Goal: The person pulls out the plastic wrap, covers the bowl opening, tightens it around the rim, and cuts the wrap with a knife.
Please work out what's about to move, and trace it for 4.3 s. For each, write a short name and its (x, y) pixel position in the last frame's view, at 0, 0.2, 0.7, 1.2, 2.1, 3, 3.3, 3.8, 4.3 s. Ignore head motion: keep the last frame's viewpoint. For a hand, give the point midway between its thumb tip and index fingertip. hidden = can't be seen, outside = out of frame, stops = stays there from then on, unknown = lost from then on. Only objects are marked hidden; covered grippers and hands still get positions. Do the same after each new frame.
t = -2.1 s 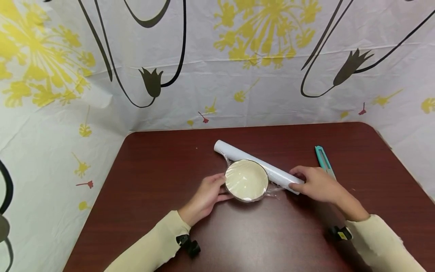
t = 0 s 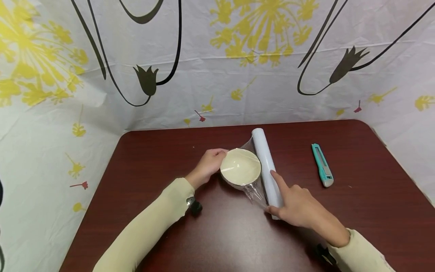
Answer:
white roll of plastic wrap: (267, 171) (268, 171) (269, 171) (269, 171) (274, 171) (276, 172) (280, 172) stops
left hand: (232, 152) (232, 152) (229, 156) (228, 160) stops
right hand: (272, 190) (272, 190) (272, 184) (279, 183) (277, 182) (281, 178) (282, 178) stops

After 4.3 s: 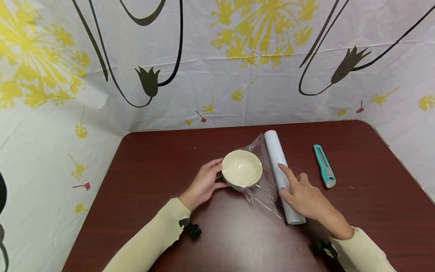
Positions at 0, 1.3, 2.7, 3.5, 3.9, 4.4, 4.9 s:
white roll of plastic wrap: (282, 174) (289, 173) (294, 174) stops
right hand: (285, 176) (289, 174) (294, 171) (295, 171) (297, 171) (301, 171) (301, 171)

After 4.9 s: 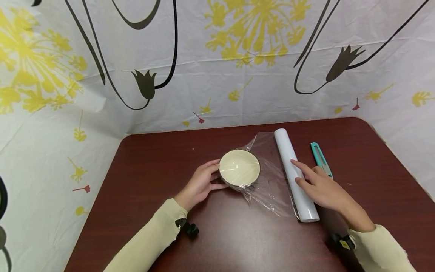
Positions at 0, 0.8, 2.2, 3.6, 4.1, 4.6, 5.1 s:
right hand: (298, 169) (300, 169) (304, 167) (331, 167) (325, 164) (320, 167) (324, 163)

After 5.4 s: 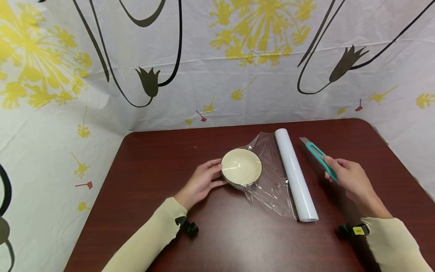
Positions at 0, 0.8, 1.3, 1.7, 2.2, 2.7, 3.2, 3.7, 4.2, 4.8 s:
teal utility knife: (322, 160) (321, 163) (318, 164) (317, 164) (312, 165) (308, 165) (301, 159) (286, 150) (282, 151) (280, 152)
left hand: (227, 163) (227, 157) (228, 145) (241, 140) (252, 134) (262, 130) (266, 134) stops
right hand: (329, 163) (327, 160) (322, 162) (321, 162) (315, 164) (311, 165) (304, 160) (290, 149) (285, 150) (284, 151)

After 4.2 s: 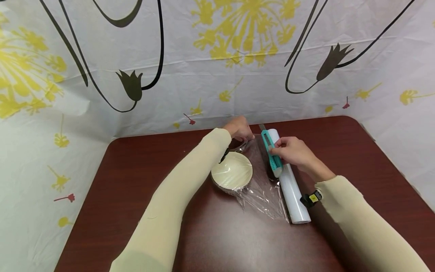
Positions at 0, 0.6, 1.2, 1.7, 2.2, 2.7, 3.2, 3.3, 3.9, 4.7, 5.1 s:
teal utility knife: (272, 153) (271, 154) (271, 154) (271, 154) (272, 154) (273, 154) (276, 150) (277, 151) (282, 160) (304, 180) (313, 196)
right hand: (276, 151) (274, 152) (274, 153) (274, 154) (274, 152) (275, 150) (278, 151) (279, 151) (288, 158) (308, 178) (318, 193)

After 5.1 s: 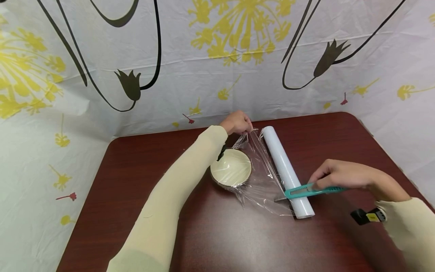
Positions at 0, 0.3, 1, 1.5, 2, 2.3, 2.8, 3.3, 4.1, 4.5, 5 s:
teal utility knife: (311, 191) (320, 202) (325, 211) (328, 214) (325, 211) (322, 206) (321, 205) (308, 181) (306, 157) (311, 153) (313, 155)
left hand: (255, 130) (255, 130) (255, 129) (249, 128) (227, 150) (220, 160) (216, 165) (219, 165) stops
right hand: (316, 189) (327, 200) (338, 210) (341, 212) (336, 209) (329, 204) (327, 202) (313, 180) (308, 151) (312, 147) (315, 149)

